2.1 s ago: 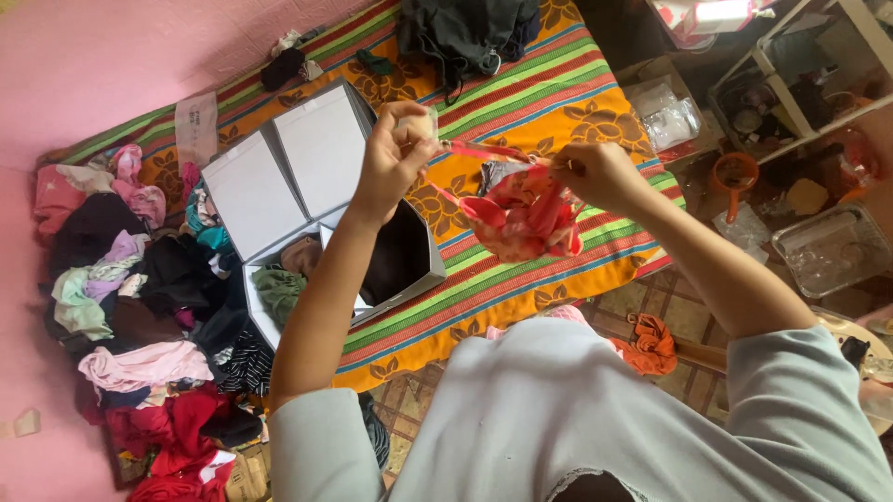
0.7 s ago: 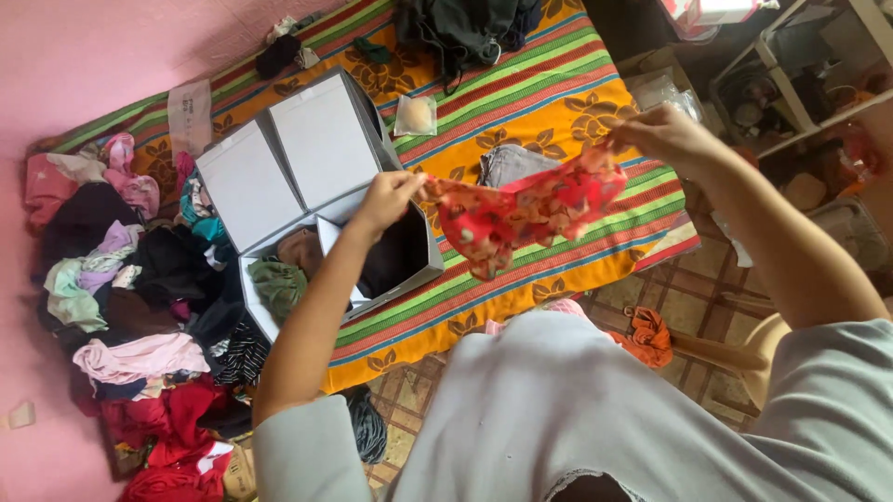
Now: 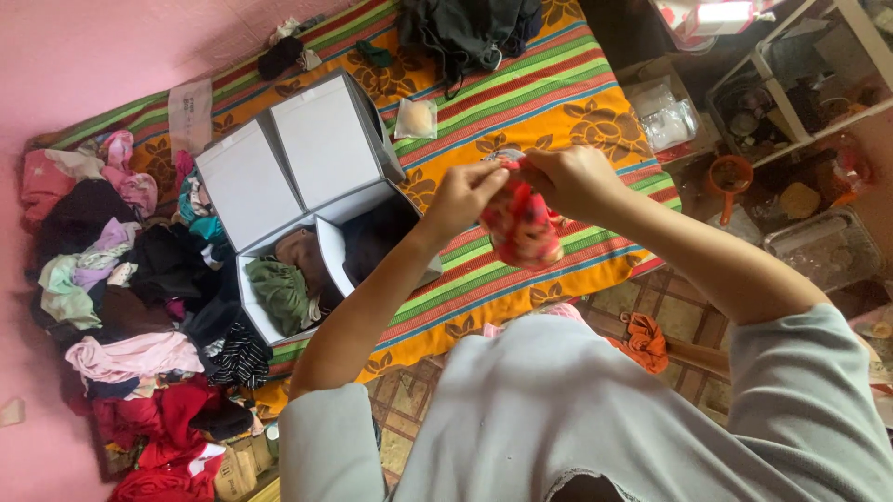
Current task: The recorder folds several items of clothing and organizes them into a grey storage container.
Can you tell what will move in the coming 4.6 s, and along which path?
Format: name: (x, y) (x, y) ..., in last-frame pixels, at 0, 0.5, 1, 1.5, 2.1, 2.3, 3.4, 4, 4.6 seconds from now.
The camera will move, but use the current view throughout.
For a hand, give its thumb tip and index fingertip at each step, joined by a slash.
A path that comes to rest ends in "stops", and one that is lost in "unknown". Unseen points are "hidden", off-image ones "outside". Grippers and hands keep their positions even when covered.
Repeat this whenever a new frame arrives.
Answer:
red floral garment: (522, 220) (519, 215) (520, 206) (544, 214) (494, 245) (477, 253) (432, 276) (419, 223) (364, 229)
left hand: (502, 171)/(516, 168) (536, 218)/(527, 188) (506, 188)/(521, 187) (487, 214)/(489, 215) (481, 239)/(484, 235) (461, 245)/(464, 241) (410, 253)/(410, 253) (402, 261)/(401, 260) (433, 218)/(435, 216)
right hand: (522, 179)/(528, 167) (522, 182)/(519, 179) (546, 205)/(546, 176) (556, 207)/(550, 188) (495, 233)/(492, 230) (472, 244)/(469, 239) (421, 256)/(422, 259) (410, 211)/(412, 209) (434, 197)/(435, 194)

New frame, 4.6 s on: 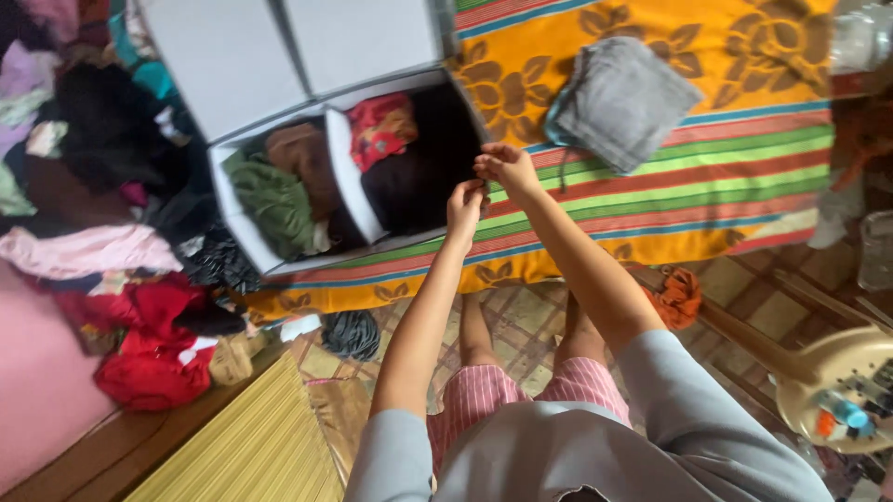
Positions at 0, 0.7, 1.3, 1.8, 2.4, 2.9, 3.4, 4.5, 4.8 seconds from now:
grey shorts: (627, 103) (627, 103) (635, 86) (726, 205) (805, 408) (767, 383) (809, 472) (775, 435) (770, 412)
left hand: (481, 188)/(483, 182) (555, 191)/(558, 189) (566, 190)/(558, 173) (641, 207)/(642, 199) (688, 317)/(717, 304) (567, 261)/(576, 239) (653, 319)/(660, 264) (687, 340)/(650, 242) (626, 326)/(655, 260)
right hand: (485, 156)/(485, 147) (617, 167)/(629, 165) (625, 132)/(628, 137) (668, 261)/(691, 207) (688, 385)/(761, 323) (874, 344)/(881, 316) (820, 436)/(803, 389) (782, 371)/(788, 319) (800, 335)/(813, 313)

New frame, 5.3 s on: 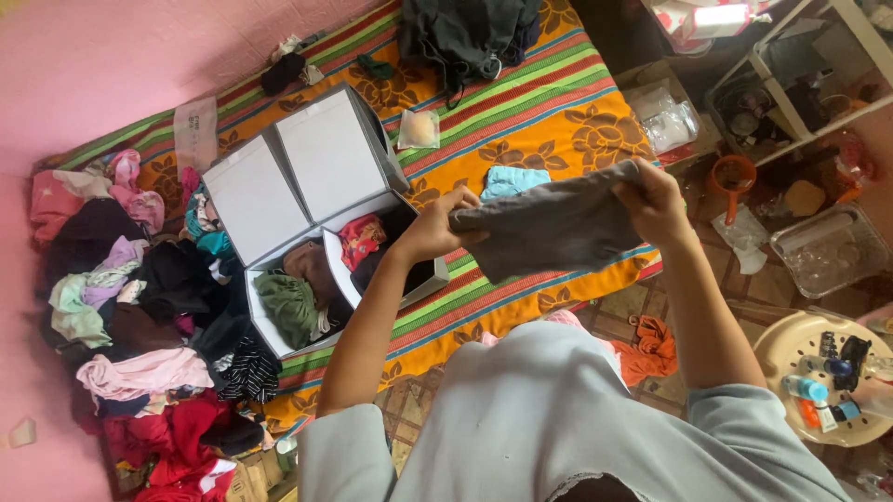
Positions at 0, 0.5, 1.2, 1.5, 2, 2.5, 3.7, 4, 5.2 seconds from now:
grey shorts: (551, 226) (546, 240) (503, 267) (499, 286) (498, 279) (471, 261) (383, 234) (377, 229) (367, 246)
left hand: (487, 239)/(480, 211) (537, 239)/(534, 232) (531, 256)/(497, 247) (525, 238)/(498, 216) (507, 279)/(495, 255) (449, 217)/(438, 228) (391, 266)/(371, 258) (395, 265)/(384, 244) (405, 269)/(396, 245)
right hand: (611, 189)/(610, 173) (564, 203)/(565, 194) (499, 272)/(502, 224) (498, 275)/(496, 250) (507, 287)/(505, 269) (517, 292)/(501, 250) (422, 236)/(424, 218) (421, 238)/(410, 226) (543, 251)/(540, 242)

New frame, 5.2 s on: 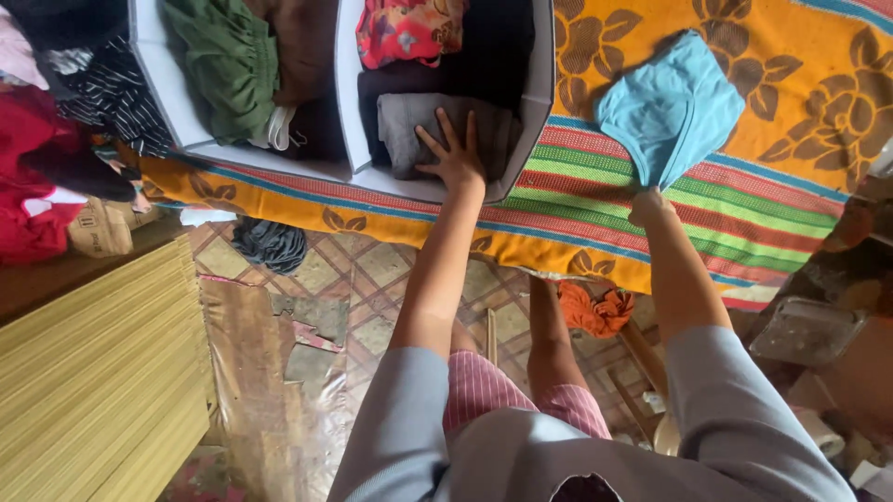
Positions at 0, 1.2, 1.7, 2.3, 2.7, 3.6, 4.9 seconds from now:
grey shorts: (444, 135) (489, 306) stops
light blue underwear: (670, 112) (801, 350) outside (832, 395) (794, 400) (832, 389) (834, 313)
left hand: (467, 158)/(471, 110) (735, 350)/(727, 340) outside outside outside outside outside
right hand: (635, 213)/(637, 191) outside outside outside outside outside outside

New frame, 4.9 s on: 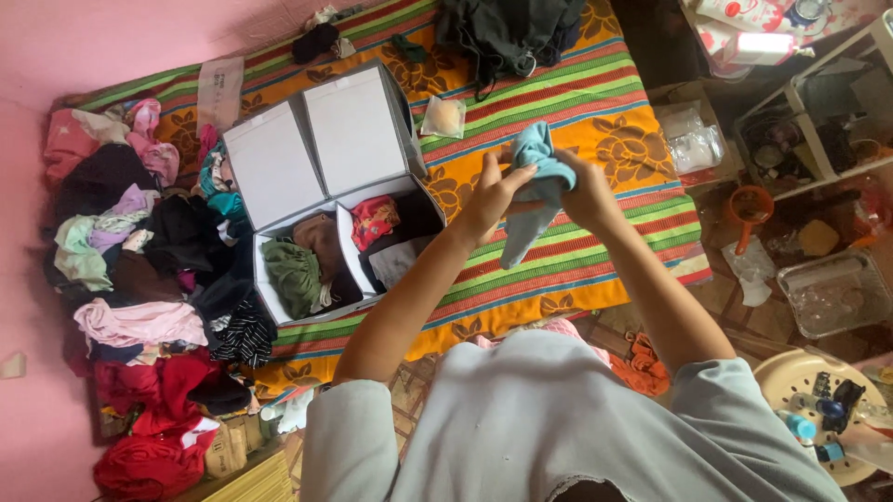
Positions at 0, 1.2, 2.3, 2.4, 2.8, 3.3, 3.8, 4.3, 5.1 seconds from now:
light blue underwear: (534, 184) (578, 157) (538, 189) (540, 187) (552, 204) (532, 207) (591, 212) (596, 152) (565, 133)
left hand: (529, 166)/(519, 157) (560, 218)/(554, 189) (535, 179)/(507, 143) (533, 185)/(510, 135) (538, 186)/(530, 134) (545, 178)/(536, 163) (632, 200)/(639, 175) (558, 112)/(560, 123) (522, 111)/(507, 100)
right hand: (560, 187)/(547, 153) (615, 87)/(604, 94) (555, 193)/(556, 157) (563, 184)/(564, 159) (555, 178)/(560, 163) (589, 177)/(591, 170) (652, 194)/(648, 171) (616, 160)/(596, 131) (634, 110)/(593, 115)

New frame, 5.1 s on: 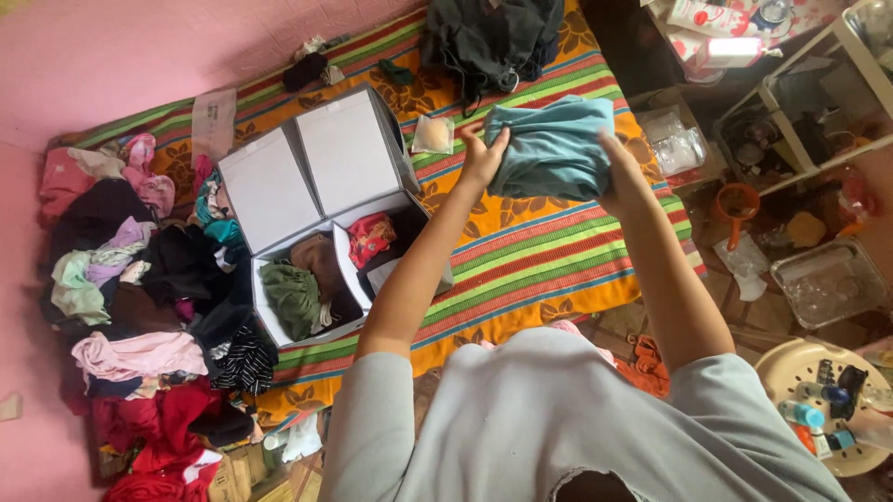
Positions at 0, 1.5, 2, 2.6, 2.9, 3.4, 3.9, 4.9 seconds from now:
light blue underwear: (550, 149) (407, 254) (414, 255) (413, 232) (415, 231) (400, 232) stops
grey lidded storage box: (332, 224) (332, 224) (332, 224) (332, 224) (332, 224) (338, 221) (368, 254) (374, 251)
left hand: (507, 131)/(493, 121) (412, 270)/(400, 271) (428, 277)/(416, 276) (425, 252)/(414, 249) (428, 256)/(418, 252) (372, 279)/(374, 274) (333, 366)/(325, 368) (366, 389)/(364, 388)
right hand: (613, 123)/(575, 131) (463, 257)/(462, 244) (472, 262)/(470, 251) (474, 244)/(471, 230) (479, 245)/(474, 231) (478, 248)/(473, 239) (499, 249)/(509, 253) (515, 257)/(524, 258)

